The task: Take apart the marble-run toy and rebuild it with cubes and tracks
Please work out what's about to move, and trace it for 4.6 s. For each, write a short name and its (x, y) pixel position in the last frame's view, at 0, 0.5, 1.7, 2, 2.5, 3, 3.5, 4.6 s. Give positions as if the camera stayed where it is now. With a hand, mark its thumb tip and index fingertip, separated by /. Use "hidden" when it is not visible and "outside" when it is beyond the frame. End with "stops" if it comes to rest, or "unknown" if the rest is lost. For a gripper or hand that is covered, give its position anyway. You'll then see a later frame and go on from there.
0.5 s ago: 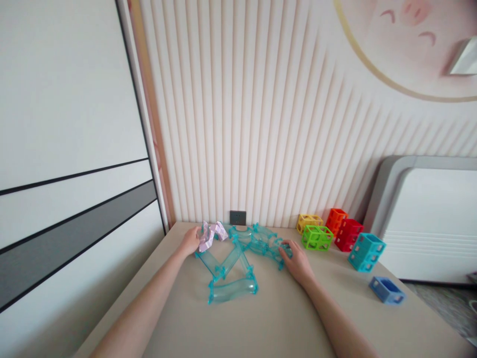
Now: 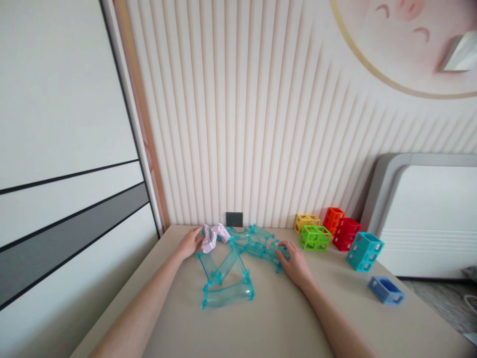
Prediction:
crumpled pink cloth: (214, 236) (214, 235) (210, 235) (208, 231) (183, 244) (184, 246) (180, 252) (180, 252)
left hand: (202, 238)/(205, 228) (203, 237)/(205, 232) (212, 252)/(212, 246) (202, 238)/(206, 235) (175, 259)/(180, 255) (181, 268)/(186, 264) (220, 282)/(223, 274) (194, 278)/(215, 266)
right hand: (277, 249)/(277, 246) (278, 250)/(277, 247) (278, 250)/(277, 247) (277, 250)/(277, 247) (278, 250)/(276, 247) (281, 247)/(281, 243) (283, 246)/(282, 243) (243, 271)/(243, 258)

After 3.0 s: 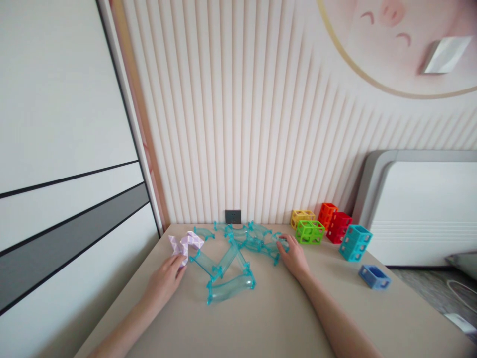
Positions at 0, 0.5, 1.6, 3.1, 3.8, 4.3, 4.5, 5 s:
straight clear teal track: (206, 264) hidden hidden (212, 271) (210, 274) (213, 275) (211, 272) (209, 270)
straight clear teal track: (241, 258) (241, 258) (241, 258) (241, 258) (243, 252) (239, 256) (241, 251) (228, 261)
left hand: (183, 264)/(187, 260) (221, 275)/(224, 268) (196, 273)/(216, 261) (203, 277)/(217, 268) (210, 274)/(216, 270) (206, 279)/(220, 273) (204, 275)/(216, 265) (212, 266)/(211, 260)
right hand: (278, 241)/(278, 238) (280, 241)/(279, 238) (242, 265)/(243, 252) (251, 268)/(242, 254) (257, 271)/(240, 257) (255, 274)/(234, 261) (258, 271)/(241, 258) (244, 277)/(228, 274)

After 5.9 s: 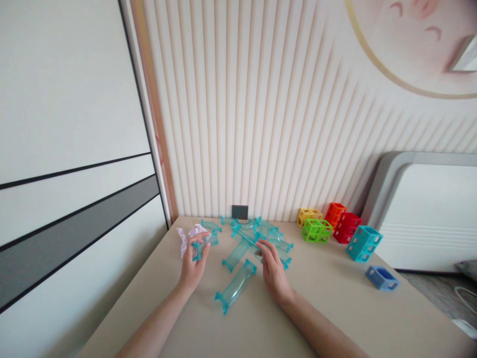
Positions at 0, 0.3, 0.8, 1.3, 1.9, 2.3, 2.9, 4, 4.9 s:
wavy clear teal track: (236, 287) (236, 287) (236, 287) (233, 286) (229, 284) (209, 260) hidden (199, 260) (199, 260)
straight clear teal track: (205, 245) (218, 242) (228, 265) (222, 288) (198, 261) (196, 271) (220, 285) (223, 289) (237, 266)
straight clear teal track: (252, 243) (253, 237) (239, 251) (233, 255) (203, 236) (203, 242) (227, 256) (234, 261) (244, 252)
left hand: (208, 244)/(203, 244) (213, 231)/(214, 231) (226, 245)/(224, 237) (228, 247)/(226, 249) (193, 231)/(192, 231) (192, 233)/(191, 234) (221, 242)/(220, 247) (227, 247)/(226, 252) (219, 246)/(223, 238)
right hand: (265, 257)/(254, 244) (270, 253)/(264, 243) (253, 279)/(241, 272) (242, 291)/(228, 286) (237, 292)/(230, 265) (217, 264)/(217, 249) (273, 234)/(276, 227) (230, 226)/(232, 218) (254, 266)/(251, 254)

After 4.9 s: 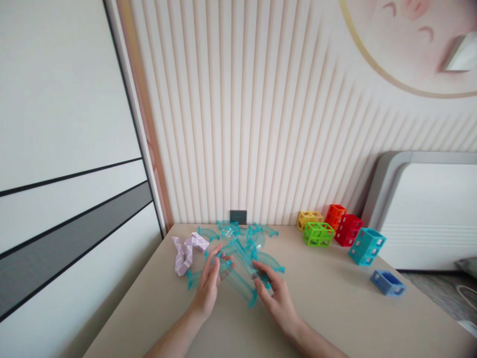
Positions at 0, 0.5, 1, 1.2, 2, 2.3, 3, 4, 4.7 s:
straight clear teal track: (237, 278) (238, 279) (238, 275) (242, 271) (247, 266) (249, 267) (245, 265) (231, 320) (233, 321)
straight clear teal track: (244, 263) (241, 270) (242, 268) (245, 265) (248, 260) (250, 260) (245, 259) (231, 312) (232, 312)
right hand: (255, 279)/(252, 264) (250, 291)/(245, 273) (250, 289)/(246, 269) (256, 282)/(250, 265) (263, 272)/(263, 251) (263, 270)/(269, 245) (268, 268)/(265, 248) (270, 301)/(262, 279) (269, 239)/(264, 236)

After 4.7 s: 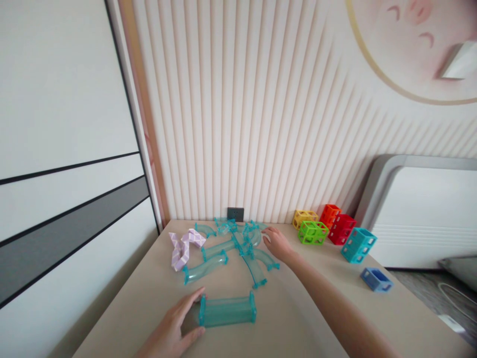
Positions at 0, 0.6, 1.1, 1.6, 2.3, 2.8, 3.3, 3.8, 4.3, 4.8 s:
straight clear teal track: (221, 248) (221, 248) (214, 252) (217, 244) (224, 230) (229, 289) (227, 291) (229, 299) (229, 302) (228, 303)
left hand: (197, 327)/(202, 290) (201, 327)/(205, 292) (203, 326)/(206, 292) (203, 326)/(207, 293) (202, 326)/(206, 290) (211, 311)/(210, 275) (204, 307)/(203, 281) (205, 312)/(206, 284) (202, 316)/(206, 287) (203, 316)/(206, 288)
right hand: (266, 236)/(261, 233) (233, 229)/(229, 227) (214, 257)/(213, 251) (220, 245)/(215, 238) (225, 233)/(220, 221) (239, 304)/(235, 282) (249, 297)/(245, 272) (252, 310)/(249, 282) (251, 315)/(248, 284) (252, 319)/(249, 286)

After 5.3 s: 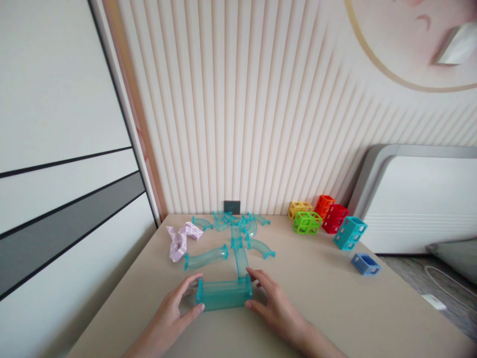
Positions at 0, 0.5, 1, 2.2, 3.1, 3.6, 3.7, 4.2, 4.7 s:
curved clear teal track: (241, 262) (241, 262) (241, 262) (241, 262) (241, 262) (241, 257) (242, 257) (244, 248) (256, 227)
left hand: (201, 302)/(202, 276) (200, 305)/(199, 278) (198, 302)/(198, 281) (193, 314)/(200, 284) (195, 312)/(200, 286) (195, 311)/(201, 285) (195, 311)/(201, 285) (195, 309)/(199, 284) (194, 302)/(195, 273)
right hand: (248, 302)/(244, 269) (249, 308)/(245, 270) (250, 308)/(243, 276) (240, 224)/(237, 223) (262, 249)/(256, 249) (255, 286)/(240, 277) (252, 284)/(241, 277) (252, 270)/(246, 254) (268, 235)/(264, 235)

